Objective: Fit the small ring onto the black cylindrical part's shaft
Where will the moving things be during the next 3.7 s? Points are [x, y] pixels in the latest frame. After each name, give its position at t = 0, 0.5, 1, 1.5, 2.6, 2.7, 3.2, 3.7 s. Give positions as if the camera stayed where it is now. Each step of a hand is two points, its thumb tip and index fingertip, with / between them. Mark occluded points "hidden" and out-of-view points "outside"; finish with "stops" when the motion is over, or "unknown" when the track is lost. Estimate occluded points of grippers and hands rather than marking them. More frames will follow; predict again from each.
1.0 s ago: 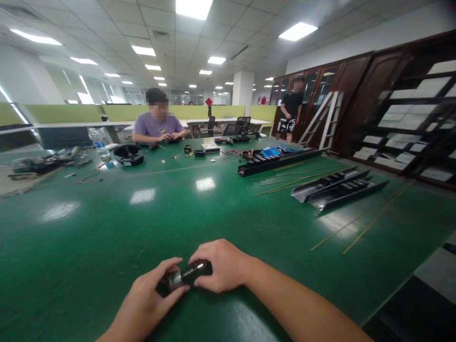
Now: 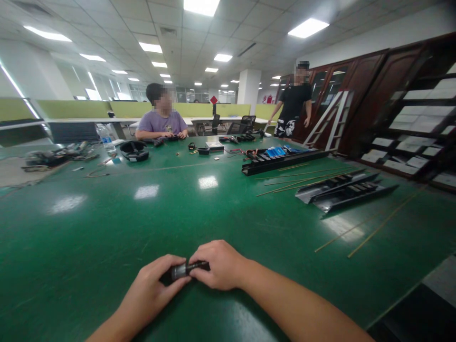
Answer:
right hand: [192, 276]/[189, 267] [194, 275]/[190, 267] [194, 276]/[191, 267] [195, 277]/[192, 267] [196, 272]/[196, 263] [196, 271]/[197, 263] [199, 268]/[199, 261] [200, 266]/[200, 260]

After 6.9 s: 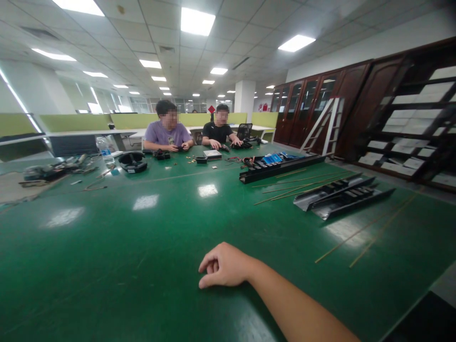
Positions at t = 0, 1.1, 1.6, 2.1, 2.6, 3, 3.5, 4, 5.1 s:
black cylindrical part with silver band and shaft: hidden hidden hidden [137, 273] [176, 274] [178, 278] [180, 281] stops
right hand: [200, 290]/[200, 275] [197, 294]/[199, 277] [197, 293]/[199, 277] [197, 293]/[199, 277] [198, 276]/[192, 254] [193, 286]/[188, 267] [193, 285]/[189, 274] stops

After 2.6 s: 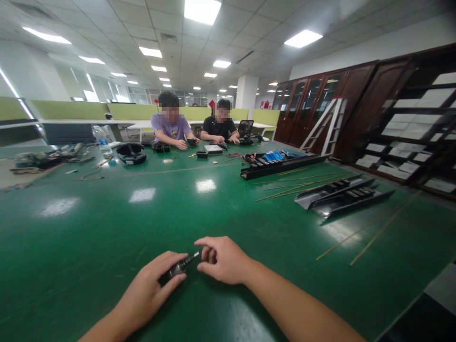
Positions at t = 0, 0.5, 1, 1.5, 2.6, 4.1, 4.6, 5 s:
left hand: [183, 276]/[190, 258] [182, 279]/[183, 267] stops
right hand: [200, 271]/[194, 248] [195, 281]/[190, 262] [196, 280]/[191, 268] [193, 280]/[190, 270] [193, 281]/[189, 271] [194, 279]/[194, 272] stops

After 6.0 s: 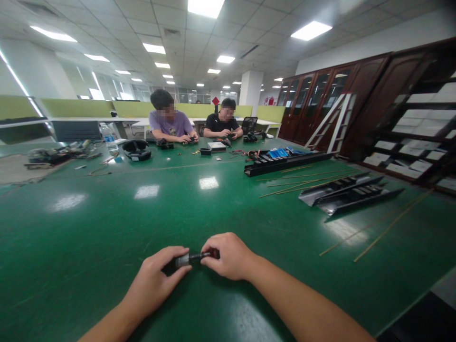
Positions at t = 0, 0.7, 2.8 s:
left hand: [188, 267]/[188, 252] [186, 265]/[186, 250] [184, 298]/[199, 278]
right hand: [203, 263]/[202, 258] [206, 259]/[205, 254] [195, 285]/[195, 279]

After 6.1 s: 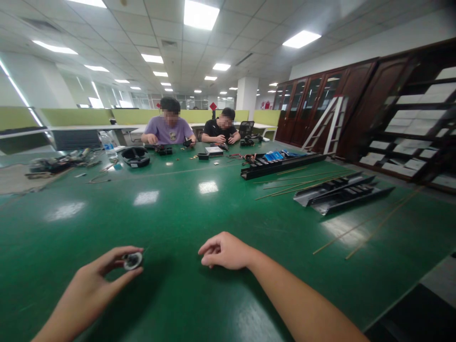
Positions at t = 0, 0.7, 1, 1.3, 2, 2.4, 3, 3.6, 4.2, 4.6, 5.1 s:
right hand: [203, 266]/[197, 257] [200, 266]/[195, 245] [200, 266]/[196, 254] [200, 265]/[195, 257] [199, 267]/[196, 260] [200, 266]/[196, 260] [200, 264]/[197, 260] [199, 264]/[197, 259] [199, 264]/[198, 259] [199, 263]/[199, 259] [201, 264]/[201, 257]

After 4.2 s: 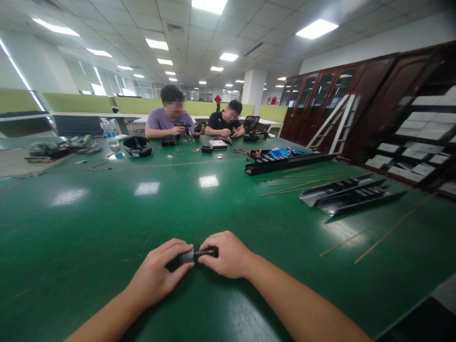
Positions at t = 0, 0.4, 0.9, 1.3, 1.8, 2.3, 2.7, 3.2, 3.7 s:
right hand: [200, 261]/[200, 256] [201, 260]/[200, 255] [202, 260]/[202, 253] [203, 257]/[204, 252] [205, 255]/[206, 251] [206, 254]/[207, 250] stops

